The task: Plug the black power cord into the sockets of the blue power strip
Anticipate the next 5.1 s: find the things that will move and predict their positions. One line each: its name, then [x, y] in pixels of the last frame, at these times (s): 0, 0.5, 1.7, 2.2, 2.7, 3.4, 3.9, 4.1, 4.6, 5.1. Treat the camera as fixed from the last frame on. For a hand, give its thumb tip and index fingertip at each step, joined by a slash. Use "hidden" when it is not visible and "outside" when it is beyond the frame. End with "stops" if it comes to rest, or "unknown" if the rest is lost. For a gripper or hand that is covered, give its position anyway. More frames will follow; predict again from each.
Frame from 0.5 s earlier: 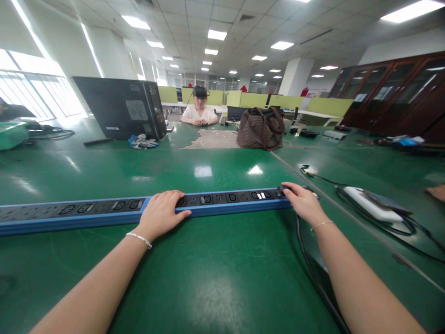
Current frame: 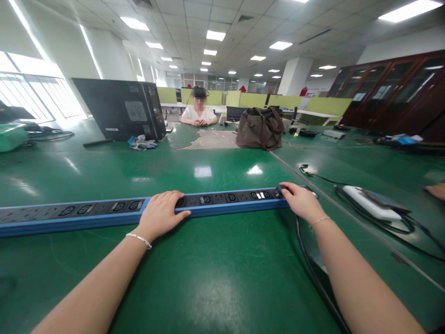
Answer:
black power cord plug: [282, 189] [281, 189] [280, 191] [279, 191] [279, 191] [279, 190] [302, 179] [298, 180] [286, 184] [252, 190]
right hand: [283, 190]/[279, 186] [283, 190]/[279, 186] [279, 192]/[276, 187] [279, 192]/[275, 187] [279, 192]/[275, 188] [280, 192]/[275, 187] [302, 180]/[298, 172] [300, 182]/[296, 174] [287, 184]/[283, 177] [252, 191]/[248, 186]

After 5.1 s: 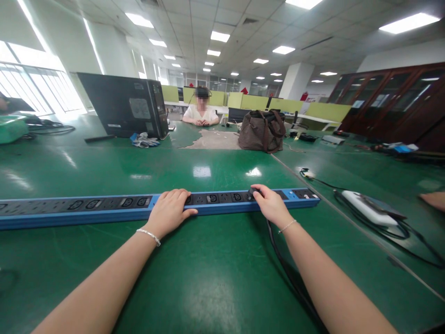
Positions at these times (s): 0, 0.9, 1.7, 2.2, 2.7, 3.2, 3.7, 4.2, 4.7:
black power cord plug: [254, 191] [249, 194] [250, 193] [250, 194] [251, 191] [252, 189] [219, 195] [213, 193] [209, 193]

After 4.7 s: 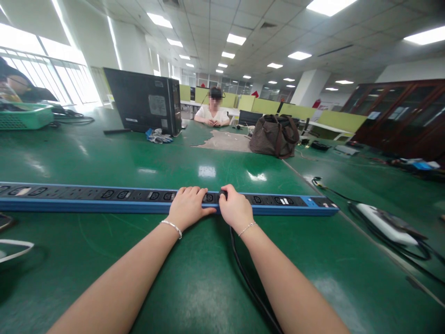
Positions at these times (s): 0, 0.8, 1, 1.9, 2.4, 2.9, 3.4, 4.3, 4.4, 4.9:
black power cord plug: [224, 193] [225, 193] [221, 192] [221, 196] [222, 194] [223, 197] [225, 195] [223, 195] [225, 195] [202, 175]
left hand: [214, 210]/[207, 192] [214, 211]/[207, 191] [214, 208]/[207, 191] [214, 209]/[207, 191] [215, 210]/[207, 191] [214, 201]/[208, 191] [228, 193]/[222, 192] [228, 193]/[220, 196] [230, 188]/[222, 189] [207, 173]/[203, 174]
right hand: [223, 194]/[222, 190] [225, 192]/[223, 190] [221, 194]/[221, 191] [221, 197]/[221, 194] [222, 196]/[220, 194] [232, 194]/[224, 192] [226, 210]/[228, 192] [226, 207]/[227, 192] [225, 207]/[227, 193] [222, 209]/[228, 192]

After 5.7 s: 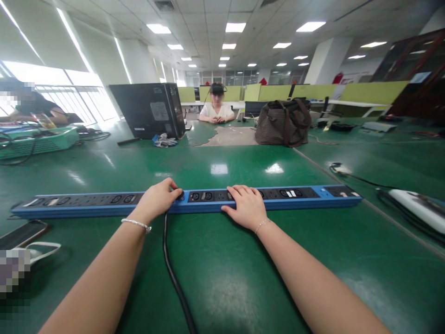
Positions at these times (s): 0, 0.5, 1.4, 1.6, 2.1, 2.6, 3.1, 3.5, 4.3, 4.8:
black power cord plug: [177, 193] [179, 192] [179, 194] [179, 194] [180, 193] [180, 194] [181, 193] [180, 193] [134, 180] [136, 193]
left hand: [181, 190]/[175, 193] [185, 192]/[179, 194] [185, 192]/[179, 193] [185, 193]/[179, 194] [186, 193]/[180, 194] [185, 192]/[179, 193] [184, 192]/[178, 194] [184, 192]/[178, 194] [136, 174]/[129, 179] [140, 188]/[134, 191]

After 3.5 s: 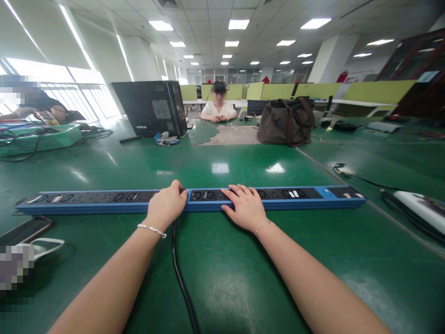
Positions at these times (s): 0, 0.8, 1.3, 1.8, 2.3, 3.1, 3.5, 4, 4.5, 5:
black power cord plug: [182, 191] [137, 178] [139, 190] [139, 193] [141, 193] [141, 193] [142, 192] [141, 193] [93, 185] [59, 185]
left hand: [186, 190]/[180, 192] [139, 172]/[132, 177] [143, 186]/[136, 188] [144, 190]/[138, 193] [146, 191]/[142, 192] [147, 190]/[143, 193] [147, 191]/[142, 193] [147, 191]/[142, 192] [91, 182]/[86, 183] [60, 180]/[51, 191]

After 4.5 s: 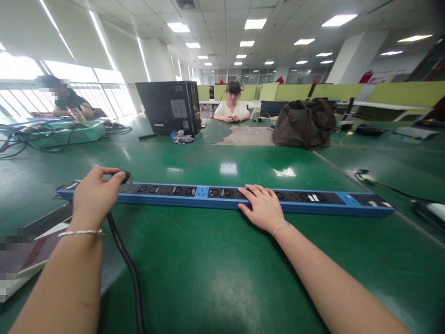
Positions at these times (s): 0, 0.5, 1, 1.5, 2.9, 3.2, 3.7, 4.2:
black power cord plug: [124, 176] [94, 175] [97, 183] [101, 182] [106, 182] [115, 183] [116, 183] [112, 184]
left hand: [123, 173]/[117, 174] [96, 171]/[86, 179] [102, 181]/[91, 186] [107, 181]/[96, 184] [112, 179]/[101, 184] [121, 180]/[109, 183] stops

